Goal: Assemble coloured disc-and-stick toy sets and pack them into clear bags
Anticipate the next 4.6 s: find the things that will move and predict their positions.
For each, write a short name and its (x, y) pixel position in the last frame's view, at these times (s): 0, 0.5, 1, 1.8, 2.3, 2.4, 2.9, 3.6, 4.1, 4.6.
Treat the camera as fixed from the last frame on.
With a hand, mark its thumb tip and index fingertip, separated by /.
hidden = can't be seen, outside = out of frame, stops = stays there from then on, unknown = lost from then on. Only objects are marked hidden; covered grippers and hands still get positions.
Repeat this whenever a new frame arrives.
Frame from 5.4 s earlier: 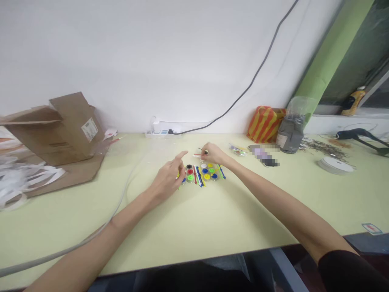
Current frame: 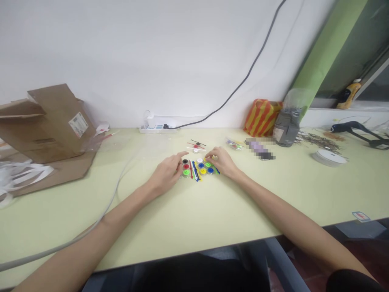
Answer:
yellow disc: (207, 159) (202, 151) (187, 157) (194, 163) (195, 163) (195, 163) (197, 163) (200, 161) (218, 142) (205, 143)
yellow stick: hidden hidden (219, 164) (203, 160) (198, 162) (198, 162) (200, 160) (201, 159) (219, 147) (203, 144)
left hand: (182, 165)/(188, 155) (195, 161)/(196, 149) (187, 161)/(189, 154) (197, 168)/(191, 166) (197, 168)/(195, 165) (197, 168)/(195, 164) (195, 170)/(200, 164) (198, 171)/(200, 165) (188, 163)/(194, 150) (186, 163)/(194, 152)
right hand: (206, 159)/(205, 159) (203, 150)/(202, 151) (218, 158)/(217, 159) (203, 158)/(207, 157) (196, 165)/(200, 163) (195, 164)/(200, 163) (196, 169)/(202, 166) (196, 167)/(198, 163) (215, 141)/(216, 141) (210, 141)/(208, 142)

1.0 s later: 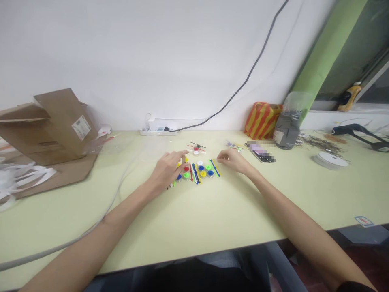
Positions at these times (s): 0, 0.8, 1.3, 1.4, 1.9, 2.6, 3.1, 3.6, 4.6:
yellow disc: (187, 160) (194, 166) (195, 166) (195, 166) (197, 166) (199, 164) (218, 145) (205, 146) (205, 147)
yellow stick: (219, 166) (203, 163) (198, 165) (198, 165) (199, 163) (201, 162) (219, 150) (203, 146) (203, 146)
left hand: (187, 164)/(189, 156) (196, 170)/(191, 169) (197, 171)/(195, 168) (197, 171)/(195, 167) (195, 172)/(200, 167) (198, 174)/(200, 168) (188, 165)/(194, 152) (186, 166)/(194, 155) (188, 167)/(196, 156)
right hand: (218, 161)/(217, 162) (203, 160)/(206, 159) (195, 167)/(199, 166) (195, 167)/(200, 166) (196, 171)/(202, 169) (196, 170)/(198, 166) (215, 143)/(217, 144) (210, 143)/(208, 144) (207, 165)/(206, 168)

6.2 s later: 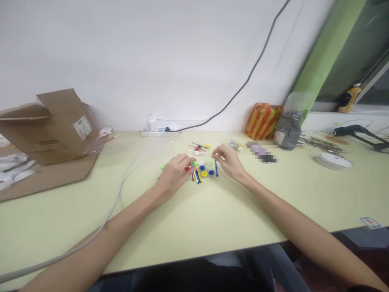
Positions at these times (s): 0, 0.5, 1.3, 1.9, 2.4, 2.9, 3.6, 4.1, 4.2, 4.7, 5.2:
green disc: (196, 164) (197, 166) (200, 166) (201, 173) (201, 168) (210, 149) (218, 151) (220, 151) (220, 152) (215, 152) (209, 148)
green stick: (212, 157) (203, 165) (203, 171) (202, 176) (202, 171) (208, 149) (215, 151) (217, 152) (217, 152) (213, 151) (207, 147)
left hand: (196, 168)/(196, 164) (197, 171)/(197, 167) (198, 172)/(199, 168) (198, 175)/(203, 174) (198, 170)/(201, 169) (191, 163)/(195, 148) (188, 163)/(196, 152) (187, 163)/(195, 154) stops
right hand: (213, 156)/(213, 159) (202, 164)/(206, 165) (202, 167)/(203, 166) (202, 172)/(205, 173) (201, 167)/(204, 172) (214, 153)/(215, 157) (225, 151)/(223, 153) (225, 150)/(227, 148) (225, 150)/(226, 150) (221, 152)/(222, 154) (214, 150)/(215, 151)

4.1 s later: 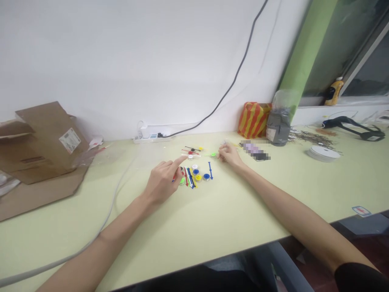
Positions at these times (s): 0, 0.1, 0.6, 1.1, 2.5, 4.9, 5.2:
green disc: (213, 153) (213, 154) (209, 155) (203, 151) stops
green stick: (211, 154) (211, 155) (207, 154) (201, 151) stops
blue disc: (206, 176) (206, 176) (206, 176) (206, 176) (203, 175) (189, 173) (188, 171)
left hand: (179, 169)/(187, 159) (179, 169)/(187, 159) (179, 170)/(187, 159) (179, 170)/(187, 161) (190, 177)/(195, 171) (190, 178)/(189, 175) (189, 176)/(188, 175)
right hand: (219, 151)/(220, 150) (218, 152)/(220, 152) (214, 154)/(216, 156) (208, 152)/(209, 154) (204, 176)/(204, 176) unknown

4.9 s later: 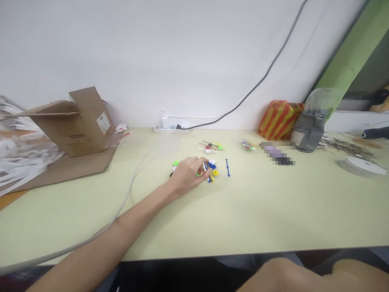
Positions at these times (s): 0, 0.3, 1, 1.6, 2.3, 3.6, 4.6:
blue disc: (210, 165) (209, 164) (208, 165) (206, 159) (213, 165) stops
blue stick: (228, 168) (228, 168) (229, 170) (224, 160) (212, 162) (213, 164) (217, 164)
left hand: (211, 171)/(209, 168) (210, 169)/(208, 167) (209, 168)/(205, 170) (206, 164)/(205, 163) (214, 172)/(210, 169) (208, 170)/(208, 174) (209, 171)/(207, 175)

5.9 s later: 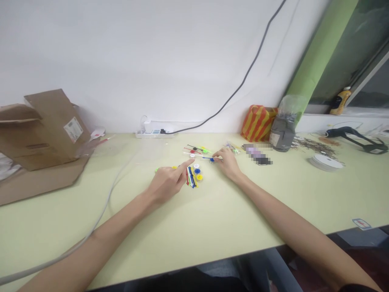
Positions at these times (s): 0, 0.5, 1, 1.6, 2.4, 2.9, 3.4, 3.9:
blue disc: (212, 160) (211, 159) (210, 157) (206, 155) stops
clear plastic bag: hidden hidden hidden hidden (153, 151) (176, 131) (198, 145) (201, 152)
left hand: (183, 172)/(193, 162) (184, 172)/(192, 163) (184, 172)/(192, 163) (180, 169)/(189, 160) (156, 161)/(155, 158) (165, 155)/(175, 148) (177, 165)/(192, 162) (178, 167)/(191, 165)
right hand: (216, 158)/(213, 158) (214, 159)/(214, 160) (213, 157)/(214, 159) (210, 153)/(210, 156) (213, 153)/(211, 155) (213, 150)/(208, 150) (212, 150)/(213, 137) (213, 147)/(211, 149)

